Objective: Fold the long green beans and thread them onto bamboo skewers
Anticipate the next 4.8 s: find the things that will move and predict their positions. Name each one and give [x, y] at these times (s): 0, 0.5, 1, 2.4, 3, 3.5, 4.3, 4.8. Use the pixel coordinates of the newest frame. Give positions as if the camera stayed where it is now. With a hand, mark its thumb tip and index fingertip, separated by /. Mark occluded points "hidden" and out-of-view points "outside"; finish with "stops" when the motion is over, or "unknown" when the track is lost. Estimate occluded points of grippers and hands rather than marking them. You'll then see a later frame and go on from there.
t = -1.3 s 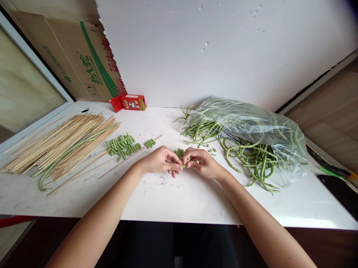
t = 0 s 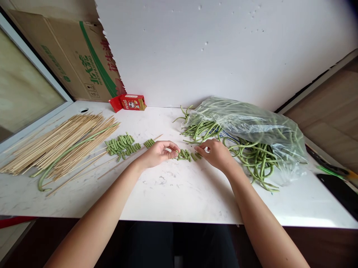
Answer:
short green bean piece: [178, 155] hidden hidden [169, 154] stops
short green bean piece: [198, 148] [182, 151] [183, 152] [193, 146] [199, 140] [198, 142] stops
left hand: [181, 154]/[178, 152] [180, 152]/[177, 148] [183, 154]/[181, 151] [175, 145]/[174, 145] [169, 153]/[169, 154] [167, 156]/[165, 158] [128, 159]/[127, 161] [129, 158]/[129, 161]
right hand: [195, 147]/[199, 152] [183, 155]/[183, 153] [182, 155]/[182, 153] [194, 147]/[191, 144] [198, 140]/[197, 139] [195, 143]/[194, 140] stops

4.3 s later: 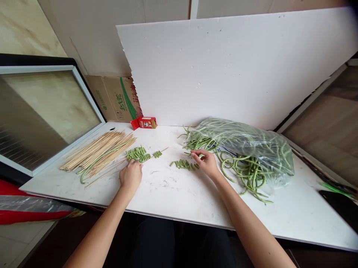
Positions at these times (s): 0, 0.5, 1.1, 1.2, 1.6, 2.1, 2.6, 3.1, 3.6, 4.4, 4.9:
bamboo skewer threaded with bean pieces: [145, 161] [145, 162] [143, 170] [141, 173] [137, 174] [137, 174] [137, 173] [141, 168] [153, 154] [150, 155] [149, 156]
short green bean piece: [193, 153] [193, 153] [192, 153] [191, 153] [182, 151] [173, 153] [170, 151] [171, 150] [182, 144] stops
left hand: [140, 165]/[140, 168] [141, 164]/[141, 168] [135, 175]/[138, 174] [132, 178]/[137, 177] [134, 179]/[136, 178] [132, 180]/[134, 179] [132, 180]/[134, 178] [136, 174]/[138, 174] [147, 158]/[151, 157] [143, 161]/[149, 158] [139, 164]/[148, 159]
right hand: [192, 153]/[191, 154] [192, 153]/[191, 154] [191, 154]/[189, 153] [190, 155]/[189, 153] [181, 152]/[182, 151] [173, 150]/[174, 150] [171, 151]/[171, 152] [172, 150]/[170, 152] [184, 142]/[182, 143] [182, 144]/[180, 145] [181, 145]/[180, 146]

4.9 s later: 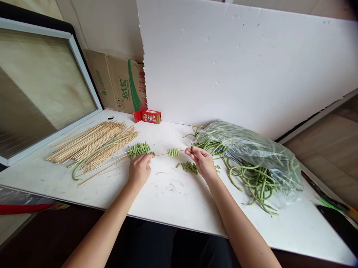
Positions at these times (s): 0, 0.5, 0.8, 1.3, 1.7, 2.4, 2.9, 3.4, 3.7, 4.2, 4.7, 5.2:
short green bean piece: [192, 149] [191, 150] [190, 150] [190, 151] [190, 151] [189, 151] [188, 151] [188, 152] [182, 154] stops
right hand: [194, 148]/[191, 148] [193, 148]/[190, 149] [192, 149]/[190, 150] [191, 149]/[189, 150] [191, 149]/[189, 150] [190, 149]/[188, 150] [189, 150]/[187, 151] [188, 151]/[186, 152] [185, 153]/[185, 157] [187, 152]/[185, 154] [186, 152]/[185, 154] [184, 154]/[184, 155]

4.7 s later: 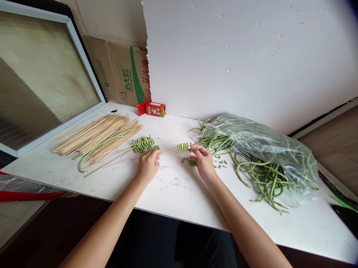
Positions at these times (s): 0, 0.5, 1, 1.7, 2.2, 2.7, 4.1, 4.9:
short green bean piece: hidden hidden hidden [213, 160] [210, 150] [208, 150] [206, 151] [203, 152]
right hand: [192, 147]/[191, 148] [190, 148]/[190, 150] [202, 146]/[198, 147] [212, 160]/[212, 161] [213, 150]/[209, 149] [210, 151]/[206, 149] [209, 151]/[204, 152] [205, 152]/[201, 153]

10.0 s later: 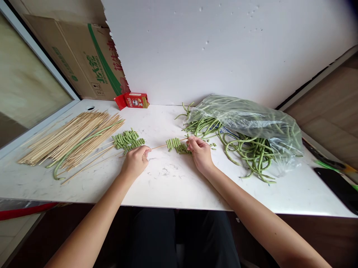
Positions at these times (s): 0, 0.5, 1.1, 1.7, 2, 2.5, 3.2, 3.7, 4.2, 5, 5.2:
short green bean piece: [187, 137] [187, 139] [187, 138] [183, 143] [183, 142] [179, 136] [180, 137] stops
short green bean piece: hidden hidden hidden hidden hidden [197, 150] [196, 140] [196, 136] stops
right hand: [190, 137]/[188, 141] [189, 137]/[187, 142] [188, 137]/[187, 141] [183, 140]/[183, 146] [185, 137]/[185, 145] [198, 148]/[200, 150] [197, 143]/[197, 144] [198, 135]/[195, 137] stops

